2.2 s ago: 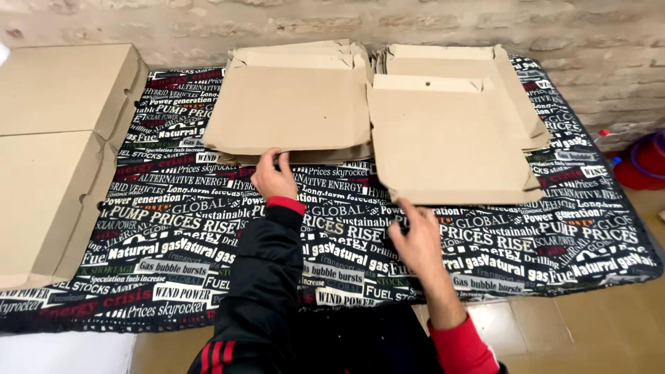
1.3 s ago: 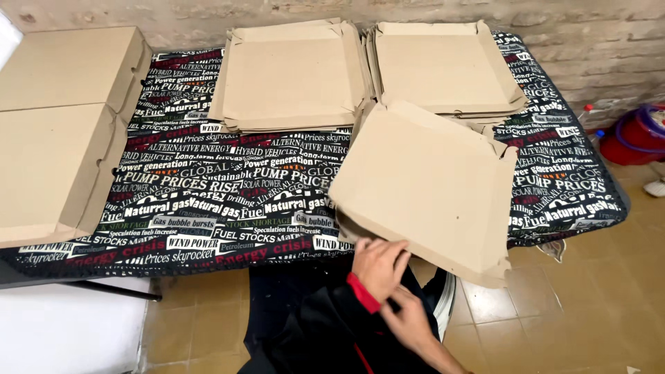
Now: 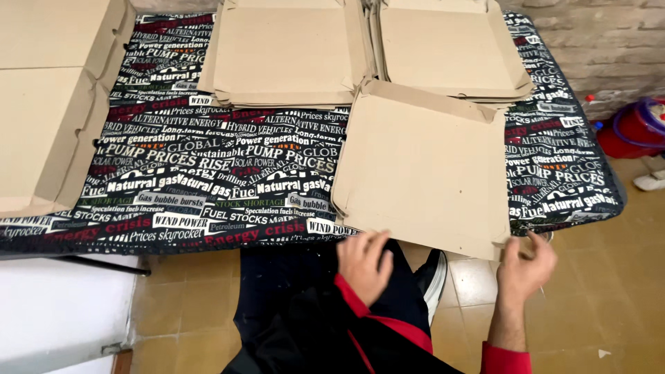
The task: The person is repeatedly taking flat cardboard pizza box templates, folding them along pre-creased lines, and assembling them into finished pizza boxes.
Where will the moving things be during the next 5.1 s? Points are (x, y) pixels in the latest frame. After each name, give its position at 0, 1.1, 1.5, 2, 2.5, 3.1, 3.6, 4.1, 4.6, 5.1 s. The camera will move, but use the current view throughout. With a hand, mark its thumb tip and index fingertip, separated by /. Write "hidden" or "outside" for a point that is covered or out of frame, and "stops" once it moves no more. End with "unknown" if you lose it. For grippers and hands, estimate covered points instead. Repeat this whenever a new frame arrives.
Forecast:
cardboard pizza box half with a small dark speck: (426, 171) (337, 177) (338, 177) (344, 177) (342, 175) (344, 175) (344, 174) (333, 189) (286, 194) (335, 167)
cardboard pizza box half with finger holes: (424, 169) (336, 181) (334, 181) (336, 182) (336, 180) (340, 179) (340, 178) (327, 193) (284, 197) (331, 171)
left hand: (388, 251)/(388, 233) (257, 252)/(250, 242) (288, 254)/(263, 236) (277, 259)/(255, 236) (269, 245)/(262, 238) (271, 242)/(268, 236) (272, 240)/(271, 239) (238, 241)/(237, 234) (234, 253)/(234, 240) (353, 251)/(355, 231)
right hand: (516, 240)/(529, 232) (356, 242)/(346, 239) (349, 255)/(345, 242) (353, 254)/(347, 248) (347, 245)/(354, 248) (344, 247)/(355, 242) (344, 247)/(349, 240) (333, 264)/(334, 263) (369, 229)/(366, 225) (357, 259)/(363, 237)

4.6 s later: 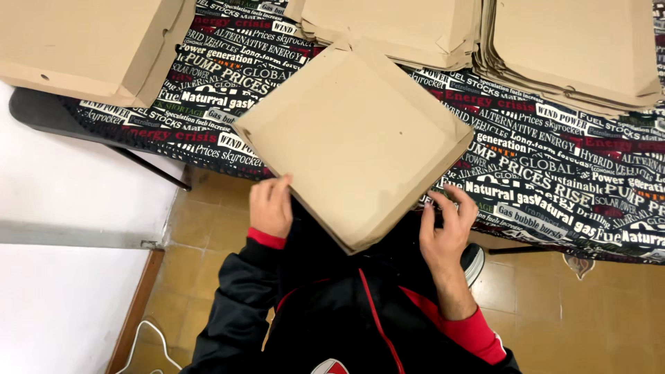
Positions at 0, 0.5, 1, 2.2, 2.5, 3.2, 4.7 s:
cardboard pizza box half with a small dark speck: (353, 143) (414, 128) (414, 127) (420, 127) (404, 139) (372, 120) (382, 119)
cardboard pizza box half with finger holes: (353, 146) (414, 131) (414, 130) (417, 130) (401, 141) (372, 123) (380, 122)
left hand: (286, 189)/(289, 176) (406, 219)/(415, 200) (334, 200)/(322, 179) (338, 209)/(329, 186) (291, 196)/(291, 175) (363, 198)/(357, 186) (297, 179)/(295, 171)
right hand: (430, 202)/(430, 197) (409, 228)/(423, 208) (408, 220)/(420, 199) (405, 211)/(411, 195) (388, 220)/(379, 212) (408, 211)/(415, 190) (391, 208)/(417, 178)

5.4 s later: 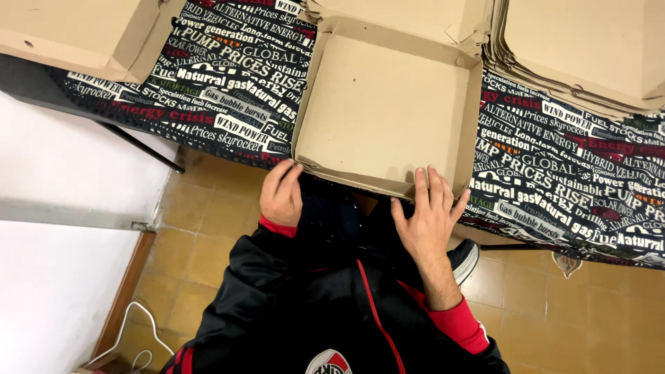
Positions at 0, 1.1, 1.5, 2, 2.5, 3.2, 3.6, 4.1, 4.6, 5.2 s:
cardboard pizza box half with a small dark speck: (388, 108) (392, 113) (400, 113) (405, 112) (400, 113) (398, 114) (402, 115) (398, 115) (406, 118) (411, 119)
cardboard pizza box half with finger holes: (387, 111) (392, 116) (400, 116) (405, 115) (397, 118) (397, 117) (402, 118) (397, 119) (405, 121) (409, 122)
left hand: (293, 173)/(301, 165) (360, 186)/(367, 176) (321, 179)/(313, 161) (323, 178)/(319, 160) (300, 179)/(296, 158) (311, 170)/(305, 163) (319, 178)/(314, 164) (295, 140)/(293, 125) (315, 167)/(313, 139) (319, 175)/(314, 141)
right hand: (395, 198)/(418, 170) (413, 200)/(422, 180) (394, 200)/(407, 173) (392, 204)/(406, 178) (388, 209)/(392, 192) (391, 191)/(396, 194) (392, 190)/(396, 194) (359, 173)/(363, 164) (333, 163)/(330, 157) (332, 160)/(332, 162)

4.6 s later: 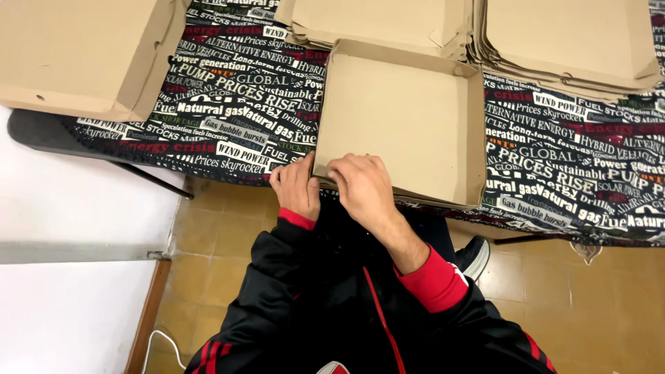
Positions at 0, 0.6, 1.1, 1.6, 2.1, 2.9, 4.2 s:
cardboard pizza box half with a small dark speck: (399, 123) (403, 123) (412, 138) (503, 108) (425, 152) (415, 133) (405, 137)
cardboard pizza box half with finger holes: (398, 126) (402, 126) (407, 140) (392, 141) (410, 133) (415, 148) (402, 145)
left hand: (317, 180)/(312, 152) (321, 187)/(313, 155) (320, 187)/(310, 153) (337, 219)/(319, 179) (316, 206)/(295, 180) (324, 169)/(318, 144) (336, 190)/(334, 173)
right hand: (332, 174)/(330, 168) (331, 171)/(331, 173) (337, 178)/(334, 177) (579, 158)/(621, 123) (497, 247)/(504, 228) (477, 232)/(475, 231) (466, 223)/(477, 200)

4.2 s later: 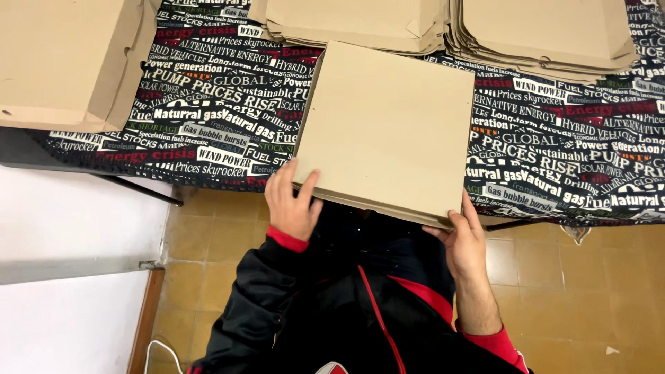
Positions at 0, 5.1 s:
cardboard pizza box half with a small dark speck: (387, 130) outside
cardboard pizza box half with finger holes: (384, 138) outside
left hand: (320, 188)/(317, 172) outside

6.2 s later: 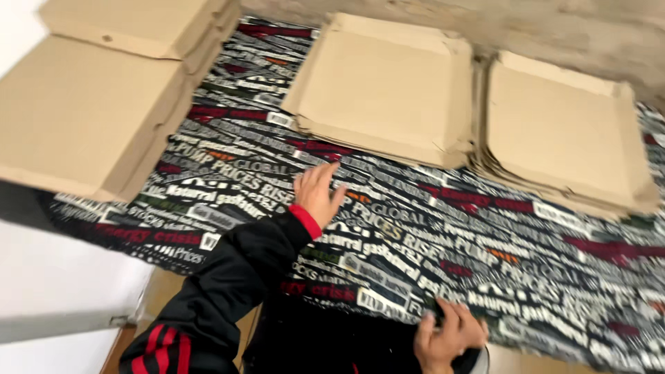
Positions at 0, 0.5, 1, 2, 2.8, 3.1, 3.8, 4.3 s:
flat cardboard pizza box template: (382, 88) (382, 88) (382, 88) (382, 88) (382, 88) (386, 95) (397, 136) (391, 153)
flat cardboard pizza box template with finger holes: (566, 130) (566, 130) (566, 130) (566, 130) (546, 130) (543, 129) (549, 160) (559, 273)
left hand: (343, 189)/(338, 165) (364, 157)/(357, 145) (362, 148)/(358, 142) (368, 152)/(366, 148) (452, 173)/(441, 155) (442, 163)/(435, 159) (438, 223)/(435, 217) (361, 230)/(373, 208)
right hand: (428, 312)/(440, 296) (513, 208)/(529, 199) (515, 198)/(532, 185) (505, 195)/(534, 180) (512, 193)/(540, 181) (502, 191)/(524, 177) (508, 244)/(537, 235) outside

